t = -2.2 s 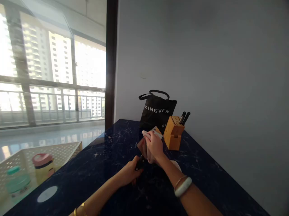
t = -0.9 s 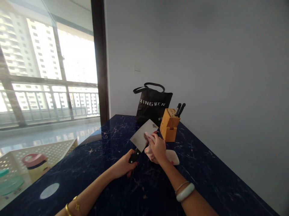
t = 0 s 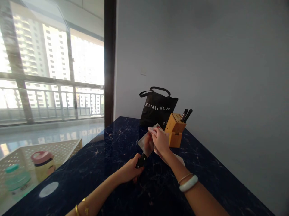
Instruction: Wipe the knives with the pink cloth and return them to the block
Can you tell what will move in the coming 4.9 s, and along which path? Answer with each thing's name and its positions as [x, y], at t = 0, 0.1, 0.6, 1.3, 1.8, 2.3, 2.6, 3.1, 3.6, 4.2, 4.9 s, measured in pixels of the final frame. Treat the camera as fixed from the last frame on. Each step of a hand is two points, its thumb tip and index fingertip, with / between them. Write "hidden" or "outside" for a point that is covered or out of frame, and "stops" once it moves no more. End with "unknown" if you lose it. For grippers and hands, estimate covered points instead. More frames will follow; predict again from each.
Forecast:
cleaver with black handle: [146, 145] [144, 145] [144, 138] [149, 137] [137, 136] [148, 135] [150, 135] [149, 132] [148, 133] [148, 135] [146, 131]
pink cloth: [165, 155] [171, 159] [171, 162] [173, 164] [173, 163] [170, 164] [171, 164] [170, 163] [169, 164] [173, 166] [168, 162]
left hand: [143, 168]/[142, 163] [143, 167]/[142, 161] [144, 162]/[141, 158] [140, 155]/[138, 150] [138, 150]/[131, 151] [142, 155]/[138, 156] [141, 154]/[138, 159] [138, 154]/[137, 165] [137, 155]/[135, 167] [142, 155]/[138, 161] [141, 155]/[139, 159]
right hand: [154, 132]/[153, 130] [148, 140]/[146, 138] [147, 152]/[144, 150] [153, 151]/[152, 149] [156, 146]/[155, 143] [144, 153]/[142, 148] [145, 154]/[142, 148] [141, 157]/[141, 150] [140, 159]/[140, 151] [151, 149]/[148, 143] [145, 139]/[143, 135]

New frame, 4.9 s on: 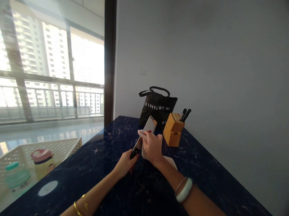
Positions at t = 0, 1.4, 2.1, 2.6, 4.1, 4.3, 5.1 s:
cleaver with black handle: [145, 131] [141, 138] [146, 140] [142, 139] [145, 143] [142, 143] [135, 145]
pink cloth: [166, 161] [165, 154] [165, 157] [164, 157] [156, 158] stops
left hand: [140, 154]/[138, 158] [137, 154]/[134, 157] [141, 158]/[138, 159] [132, 143]/[138, 156] [133, 147]/[136, 151] unknown
right hand: [144, 138]/[142, 134] [147, 142]/[146, 141] [143, 152]/[141, 149] [146, 149]/[144, 145] [131, 164]/[129, 158] [132, 164]/[128, 159] [135, 161]/[133, 159]

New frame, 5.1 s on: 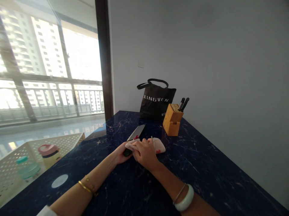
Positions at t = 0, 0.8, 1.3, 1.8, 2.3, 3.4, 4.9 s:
cleaver with black handle: [135, 134] [139, 135] [135, 134] [134, 135] [131, 128] [145, 124] [185, 91]
pink cloth: [156, 146] [151, 147] [155, 145] [153, 145] [150, 145] [147, 143] [147, 143]
left hand: [136, 142]/[137, 142] [135, 137]/[143, 145] [131, 135]/[138, 142] [138, 145]/[139, 143] [139, 143]/[137, 138] [147, 143]/[148, 139] [145, 142]/[144, 147]
right hand: [136, 149]/[134, 147] [143, 140]/[141, 139] [136, 151]/[135, 150] [147, 141]/[145, 142] [152, 137]/[150, 137] [143, 138]/[140, 134] [186, 78]/[188, 81]

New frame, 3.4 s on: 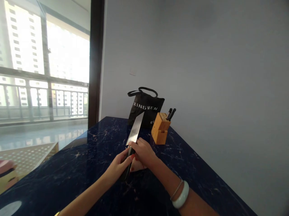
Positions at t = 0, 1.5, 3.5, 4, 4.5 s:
cleaver with black handle: [135, 133] [173, 103] [160, 108] stops
left hand: [135, 155]/[136, 149] [133, 154]/[132, 159] [131, 152]/[136, 158] stops
right hand: [131, 149]/[129, 145] [174, 92]/[175, 94] unknown

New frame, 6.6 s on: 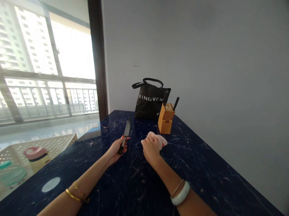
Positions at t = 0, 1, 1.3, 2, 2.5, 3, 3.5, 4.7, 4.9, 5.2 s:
pink cloth: [156, 139] [157, 140] [157, 141] [157, 141] [157, 141] [160, 140] [159, 140] [162, 139] [160, 140] [157, 141]
slim knife with black handle: [126, 133] [142, 136] [143, 136] [142, 136] [144, 138] [142, 140] [142, 140] [140, 143] [139, 142] [143, 138]
left hand: [125, 136]/[130, 138] [138, 149]/[133, 151] [137, 149]/[134, 152] [135, 152]/[134, 152] [134, 153]/[134, 153] [134, 154]/[136, 153] [134, 154]/[135, 155] [136, 152]/[138, 151] [135, 152]/[137, 150] [135, 153]/[135, 152]
right hand: [145, 144]/[144, 144] [137, 145]/[137, 145] [138, 143]/[138, 144] [138, 145]/[139, 145] [138, 145]/[139, 145] [141, 143]/[142, 143] [141, 143]/[141, 143] [148, 137]/[148, 138] [142, 142]/[142, 143] [137, 145]/[136, 145]

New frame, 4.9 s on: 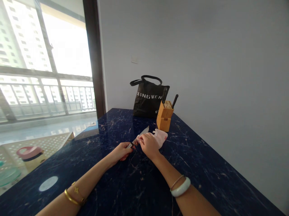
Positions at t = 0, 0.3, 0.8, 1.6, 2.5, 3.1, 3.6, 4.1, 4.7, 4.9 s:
slim knife with black handle: [137, 140] [141, 136] [142, 135] [140, 145] [141, 142] [140, 139] [137, 139] [138, 134] [141, 135] [141, 134]
right hand: [141, 140]/[140, 141] [135, 144]/[134, 143] [137, 143]/[135, 143] [152, 132]/[151, 133] [157, 129]/[157, 129] [159, 128]/[158, 128] [144, 138]/[143, 138] [139, 141]/[138, 141] [136, 143]/[135, 143] [136, 143]/[135, 143]

